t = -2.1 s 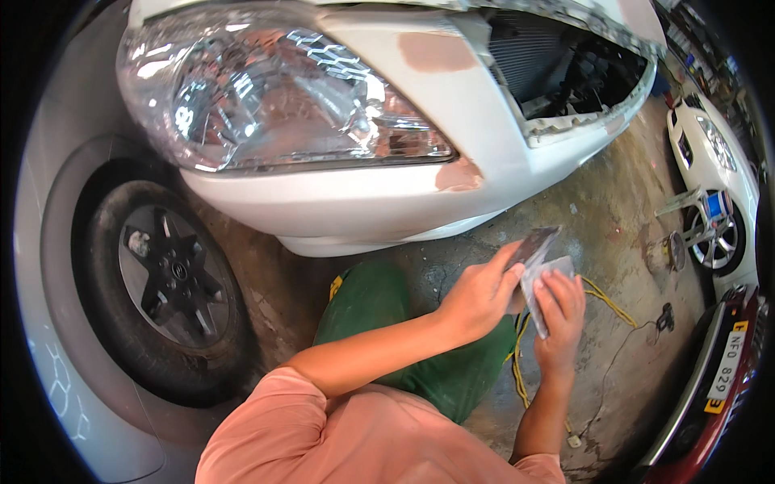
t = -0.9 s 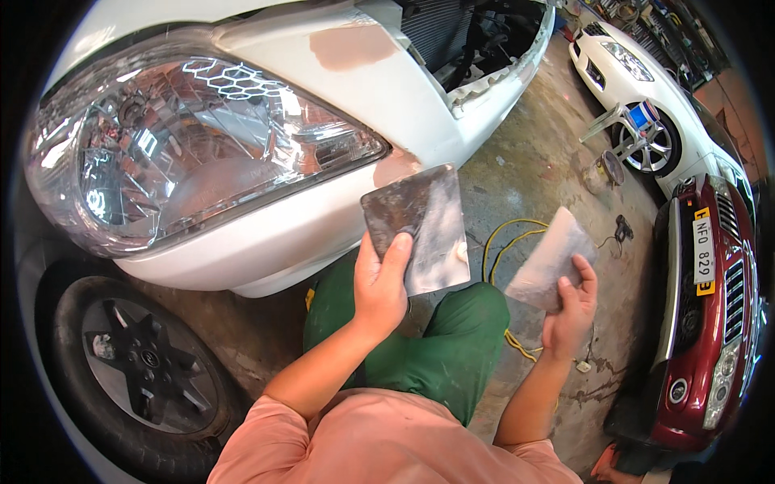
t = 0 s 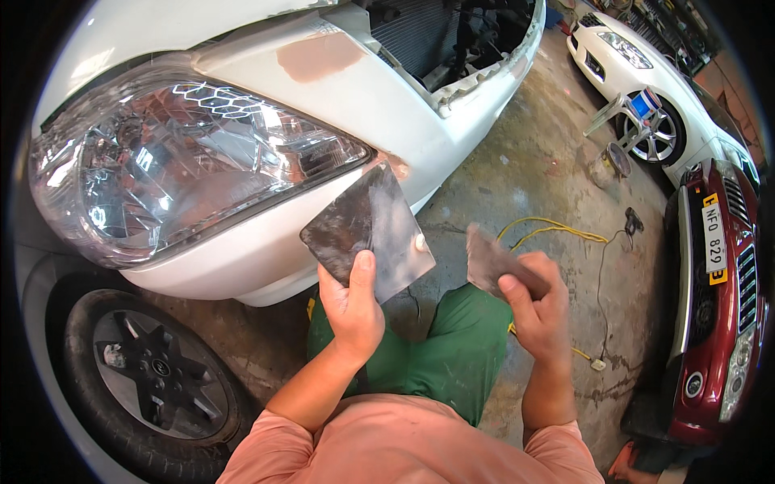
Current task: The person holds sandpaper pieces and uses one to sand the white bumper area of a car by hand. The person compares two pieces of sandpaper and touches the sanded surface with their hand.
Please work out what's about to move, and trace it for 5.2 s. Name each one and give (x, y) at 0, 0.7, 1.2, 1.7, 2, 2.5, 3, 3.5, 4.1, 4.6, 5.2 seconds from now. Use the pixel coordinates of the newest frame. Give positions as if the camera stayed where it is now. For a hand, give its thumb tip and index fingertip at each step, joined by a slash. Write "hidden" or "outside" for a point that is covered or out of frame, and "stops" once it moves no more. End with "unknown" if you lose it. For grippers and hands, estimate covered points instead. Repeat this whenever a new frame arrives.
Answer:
dark metal putty spreader: (368, 234) (415, 261) (432, 309) hidden hidden hidden hidden hidden hidden hidden hidden
light gray putty spreader: (499, 264) (625, 267) (567, 258) hidden hidden hidden hidden hidden hidden hidden hidden
left hand: (363, 258)/(346, 224) (404, 272)/(401, 253) (403, 297)/(405, 277) unknown
right hand: (503, 283)/(514, 267) (602, 291)/(601, 254) (582, 275)/(565, 258) unknown

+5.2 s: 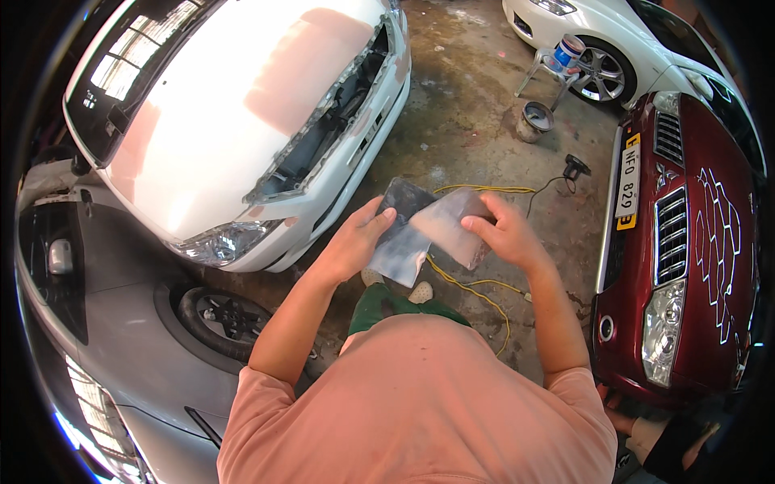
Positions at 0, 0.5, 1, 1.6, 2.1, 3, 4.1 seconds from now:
dark metal putty spreader: (400, 232) (372, 177) (347, 202) (368, 237) (334, 268) (282, 354) (281, 376)
light gray putty spreader: (453, 226) (451, 235) (413, 272) (458, 218) (378, 276) (378, 336) (355, 375)
left hand: (397, 209)/(392, 198) (356, 182)/(358, 159) (354, 171)/(362, 178) (347, 231)/(355, 231) (319, 275)/(324, 264) (277, 369)/(280, 352) (273, 388)/(271, 371)
right hand: (466, 223)/(472, 215) (471, 232)/(465, 219) (424, 261)/(416, 254) (471, 224)/(475, 205) (392, 287)/(365, 271) (397, 341)/(388, 329) (374, 377)/(363, 363)

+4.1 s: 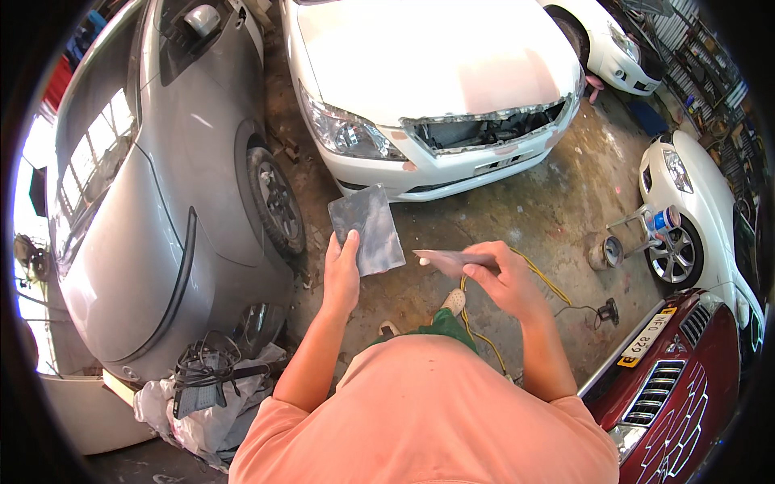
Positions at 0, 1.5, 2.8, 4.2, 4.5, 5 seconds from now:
dark metal putty spreader: (367, 230) (301, 242) (400, 309) (504, 220) (501, 229) (488, 219)
light gray putty spreader: (454, 261) (412, 287) (395, 256) (462, 197) (484, 188) (480, 193)
left hand: (353, 231)/(358, 222) (287, 250)/(287, 235) (390, 292)/(397, 285) (478, 227)/(480, 216) (479, 226)/(484, 218) (480, 238)/(484, 220)
right hand: (467, 274)/(471, 256) (434, 292)/(433, 282) (421, 270)/(414, 261) (518, 235)/(515, 210) (512, 244)/(515, 213) (500, 238)/(502, 203)

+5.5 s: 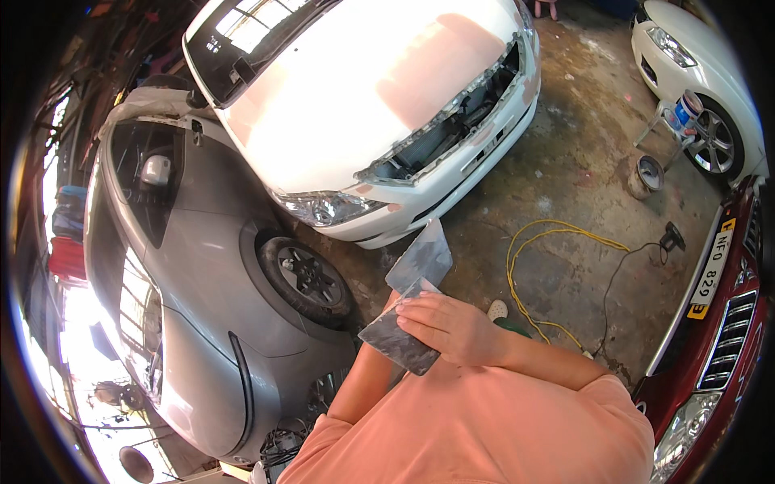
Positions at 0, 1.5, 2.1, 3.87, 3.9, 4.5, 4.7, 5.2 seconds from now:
dark metal putty spreader: (400, 335) (448, 254) (429, 273) (424, 278) (420, 310) (427, 280) (465, 225) (490, 260)
light gray putty spreader: (421, 259) (433, 284) (417, 282) (433, 249) (427, 258) (429, 252) (449, 292) (420, 283)
left hand: (428, 308)/(433, 281) (445, 300)/(442, 278) (432, 299)/(431, 276) (438, 294)/(442, 278) (436, 297)/(439, 282) (433, 304)/(438, 260) (447, 315)/(445, 280) (397, 280)/(417, 273)
right hand: (431, 333)/(404, 320) (468, 273)/(453, 246) (447, 294)/(434, 275) (453, 306)/(433, 282) (448, 317)/(426, 294) (442, 290)/(437, 275) (473, 238)/(473, 228) (491, 280)/(482, 255)

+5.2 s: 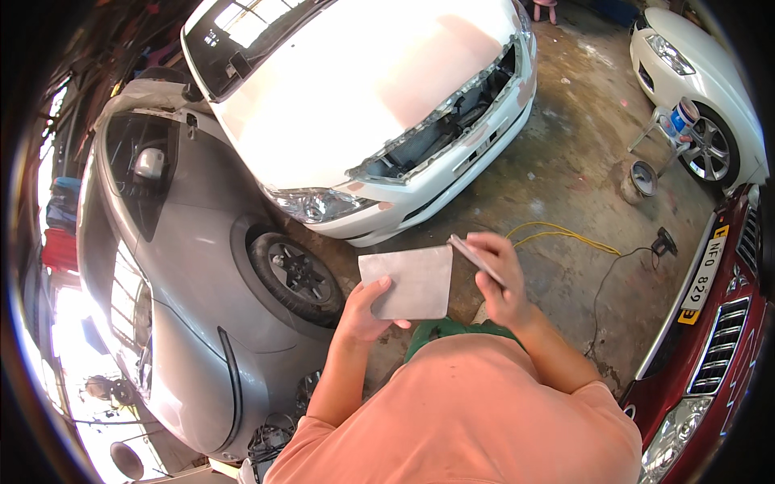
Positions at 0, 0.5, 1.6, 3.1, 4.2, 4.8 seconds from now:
dark metal putty spreader: (477, 260) (459, 233) (497, 271) (542, 267) (422, 304) (350, 328)
light gray putty spreader: (407, 282) (419, 279) (426, 258) (405, 311) (375, 336) (342, 377)
left hand: (384, 278)/(404, 271) (396, 304)/(423, 270) (420, 275)/(423, 256) (398, 324)/(394, 304) (383, 361)/(385, 338) (370, 359)/(345, 326)
right hand: (478, 280)/(469, 255) (479, 259)/(479, 245) (506, 268)/(504, 251) (550, 270)/(551, 268) (427, 316)/(416, 300) (361, 381)/(331, 370)

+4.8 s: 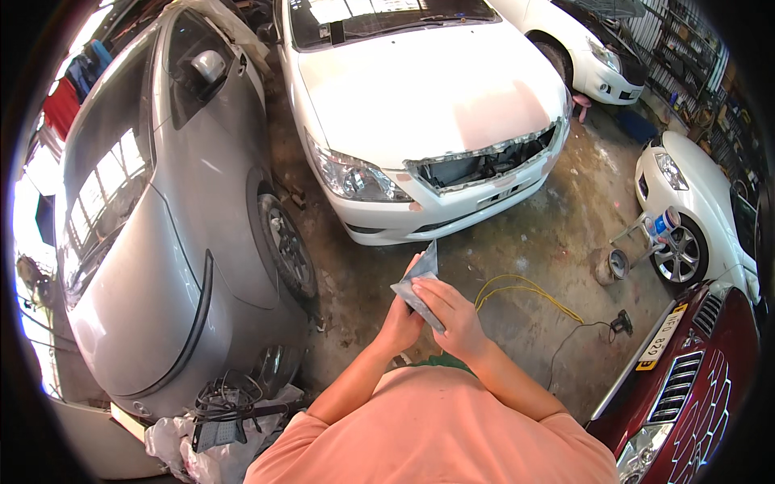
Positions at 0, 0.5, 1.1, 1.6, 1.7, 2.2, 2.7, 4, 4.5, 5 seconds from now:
dark metal putty spreader: (423, 265) (414, 272) (420, 301) (408, 295) (412, 301) (405, 260) (410, 265) (391, 242) (416, 278) (424, 277)
light gray putty spreader: (419, 302) (400, 325) (430, 279) (418, 287) (433, 278) (442, 265) (435, 277) (451, 298) (446, 311) (404, 333)
left hand: (428, 303)/(420, 261) (424, 305)/(414, 261) (432, 322)/(430, 273) (411, 320)/(409, 271) (413, 330)/(413, 276) (421, 273)/(419, 259) (413, 275)/(423, 268) (372, 244)/(399, 227) (405, 273)/(397, 248) (424, 304)/(422, 268)
right hand: (432, 313)/(418, 287) (419, 331)/(404, 312) (438, 295)/(430, 275) (425, 300)/(420, 281) (435, 293)/(433, 271) (438, 279)/(435, 263) (444, 291)/(442, 273) (445, 307)/(448, 283) (446, 330)/(438, 294) (420, 339)/(404, 321)

